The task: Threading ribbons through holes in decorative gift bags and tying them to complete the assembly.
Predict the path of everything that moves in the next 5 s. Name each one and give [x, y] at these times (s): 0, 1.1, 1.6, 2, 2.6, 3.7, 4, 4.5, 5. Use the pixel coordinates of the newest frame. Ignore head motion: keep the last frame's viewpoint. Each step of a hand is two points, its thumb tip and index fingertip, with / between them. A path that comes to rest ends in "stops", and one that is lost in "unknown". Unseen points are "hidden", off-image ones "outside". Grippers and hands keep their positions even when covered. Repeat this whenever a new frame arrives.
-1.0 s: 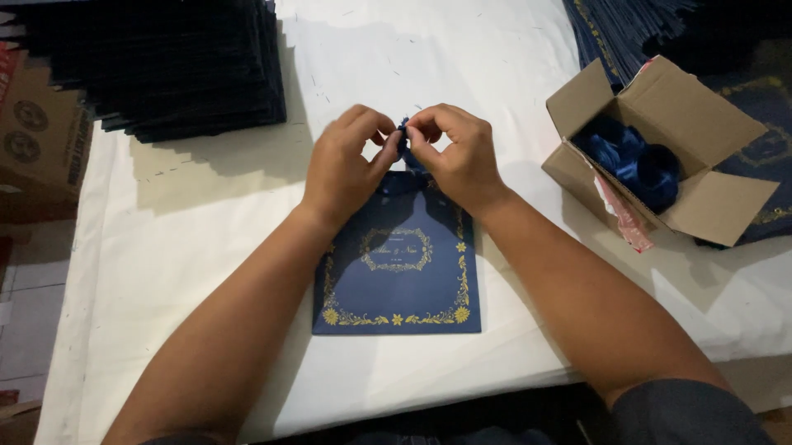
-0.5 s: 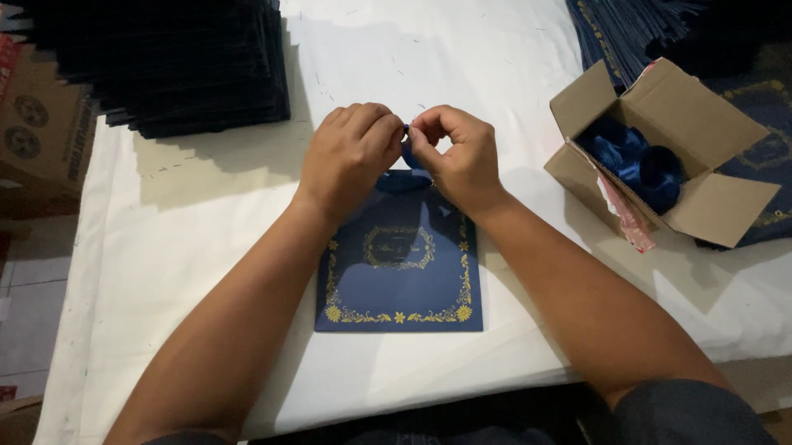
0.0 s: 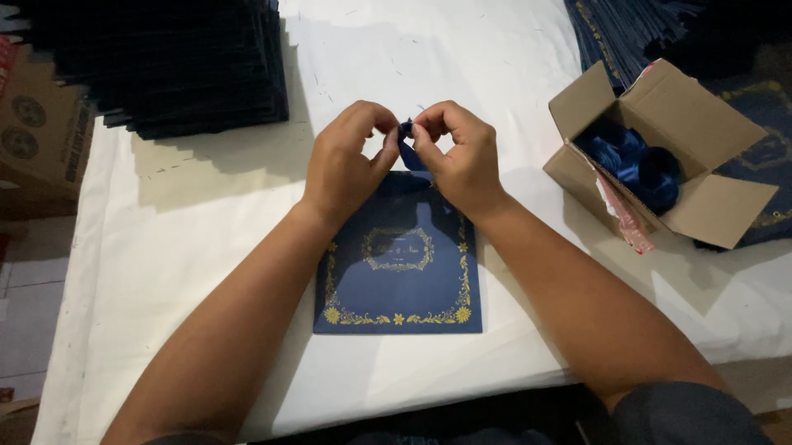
left hand: [397, 131]/[396, 121] [403, 140]/[405, 139] [393, 137]/[399, 131] [395, 132]/[398, 131] [395, 132]/[401, 129] [396, 141]/[402, 145] [397, 140]/[402, 146] [400, 141]/[402, 152] [401, 146]/[402, 146]
right hand: [416, 122]/[414, 131] [411, 136]/[415, 127] [412, 125]/[410, 122] [422, 112]/[418, 124] [414, 125]/[413, 131] [415, 145]/[416, 152] [418, 138]/[423, 149] [421, 133]/[429, 146] [408, 148]/[405, 130]

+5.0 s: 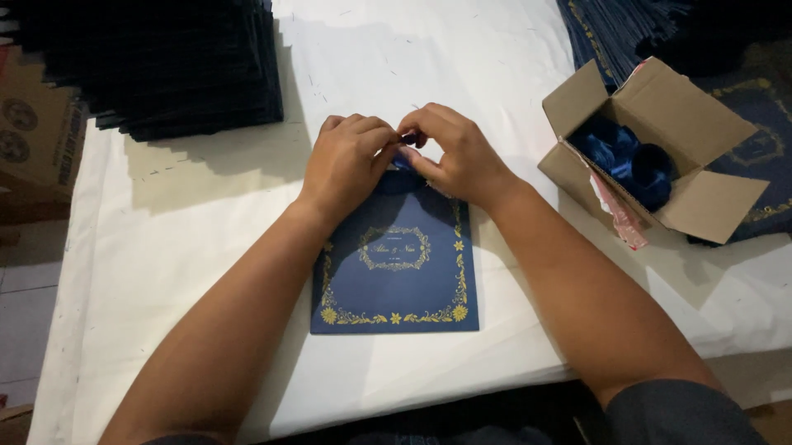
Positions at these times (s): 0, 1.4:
left hand: [396, 145]/[397, 145] [407, 147]/[405, 111]
right hand: [403, 147]/[400, 129] [411, 138]/[417, 125]

